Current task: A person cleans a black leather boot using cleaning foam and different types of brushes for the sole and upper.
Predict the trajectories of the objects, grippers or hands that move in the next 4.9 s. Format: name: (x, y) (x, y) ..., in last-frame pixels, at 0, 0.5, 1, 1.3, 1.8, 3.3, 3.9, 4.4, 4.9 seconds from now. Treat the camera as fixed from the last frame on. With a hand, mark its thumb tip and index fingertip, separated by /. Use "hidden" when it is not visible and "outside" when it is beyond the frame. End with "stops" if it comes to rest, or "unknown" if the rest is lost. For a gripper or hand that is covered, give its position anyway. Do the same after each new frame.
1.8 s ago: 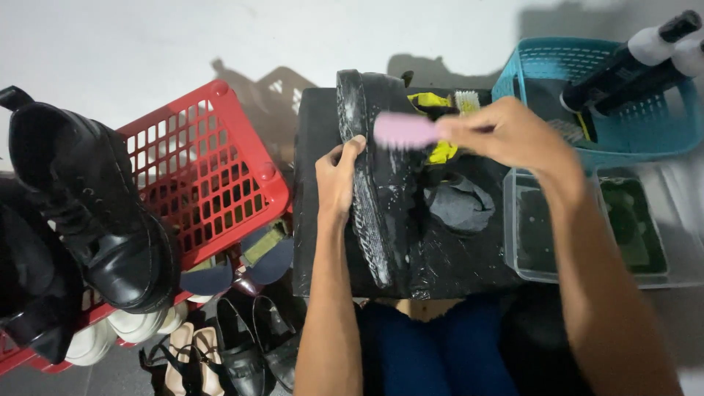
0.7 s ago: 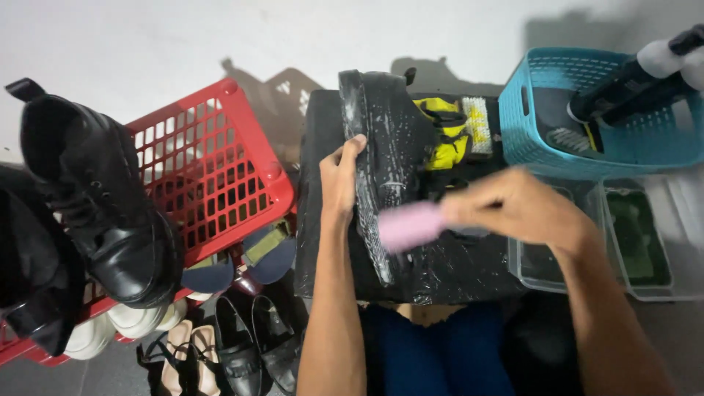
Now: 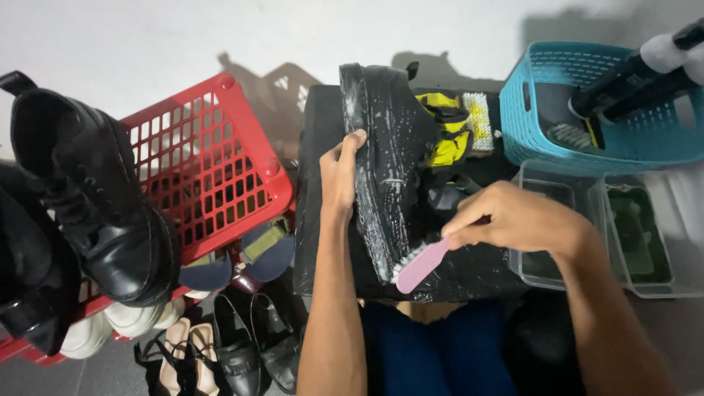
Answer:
black leather boot without laces: (385, 171) (354, 155) (360, 154) (359, 157) (363, 151) (388, 163) stops
pink brush: (430, 259) (425, 205) (419, 237) (410, 214) (428, 200) (432, 212) (434, 245) (441, 225) (412, 228)
left hand: (360, 133)/(368, 137) (316, 128)/(334, 133) (328, 136)/(344, 136) (326, 136)/(349, 128) (329, 133)/(345, 131) (397, 168)/(349, 110) (390, 169)/(348, 111) (384, 168)/(348, 111) (402, 158)/(343, 99)
right hand: (460, 240)/(445, 240) (452, 212)/(434, 194) (442, 223)/(422, 216) (434, 215)/(419, 206) (451, 203)/(437, 195) (460, 232)/(442, 223) (466, 238)/(448, 242) (477, 227)/(463, 236) (441, 226)/(421, 213)

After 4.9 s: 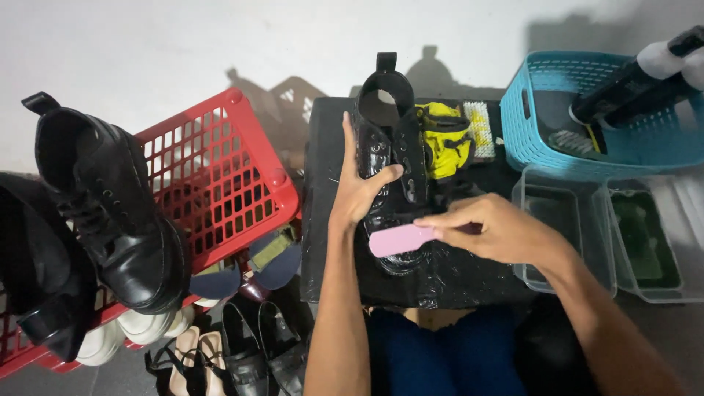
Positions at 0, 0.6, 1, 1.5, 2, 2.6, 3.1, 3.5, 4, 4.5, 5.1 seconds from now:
black leather boot without laces: (392, 172) (392, 172) (390, 172) (391, 173) (390, 172) (393, 172) (393, 172) (380, 167) stops
pink brush: (415, 236) (415, 228) (408, 221) (421, 223) (413, 225) (425, 238) (441, 234) (452, 238) (449, 202) (452, 186) (453, 186)
left hand: (403, 168)/(345, 113) (402, 169)/(353, 109) (400, 169)/(351, 108) (402, 167)/(352, 108) (399, 168)/(350, 110) (400, 169)/(353, 110) (398, 170)/(355, 112) (366, 169)/(357, 135) (353, 173)/(355, 151) stops
right hand: (443, 233)/(423, 222) (441, 237)/(425, 224) (432, 233)/(418, 219) (446, 237)/(433, 223) (439, 249)/(425, 237) (451, 251)/(436, 235) (471, 248)/(452, 237) (484, 235)/(463, 224) (473, 220)/(454, 211) (479, 208)/(459, 197) (485, 213)/(465, 196)

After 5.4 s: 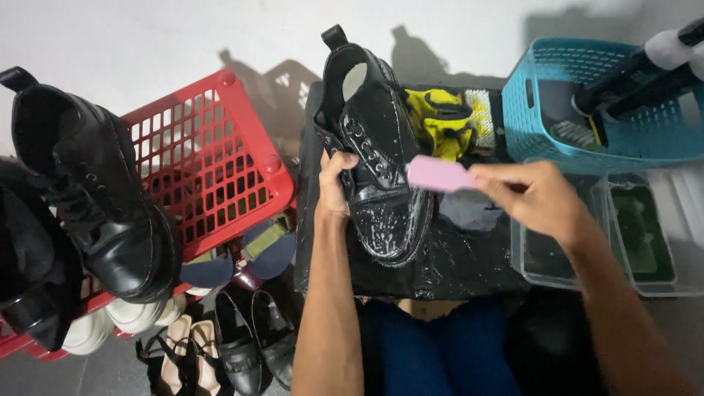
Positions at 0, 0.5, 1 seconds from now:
pink brush: (451, 176) (418, 257) (437, 206)
right hand: (480, 204)/(458, 191) (455, 251)/(437, 243) (469, 226)/(452, 209)

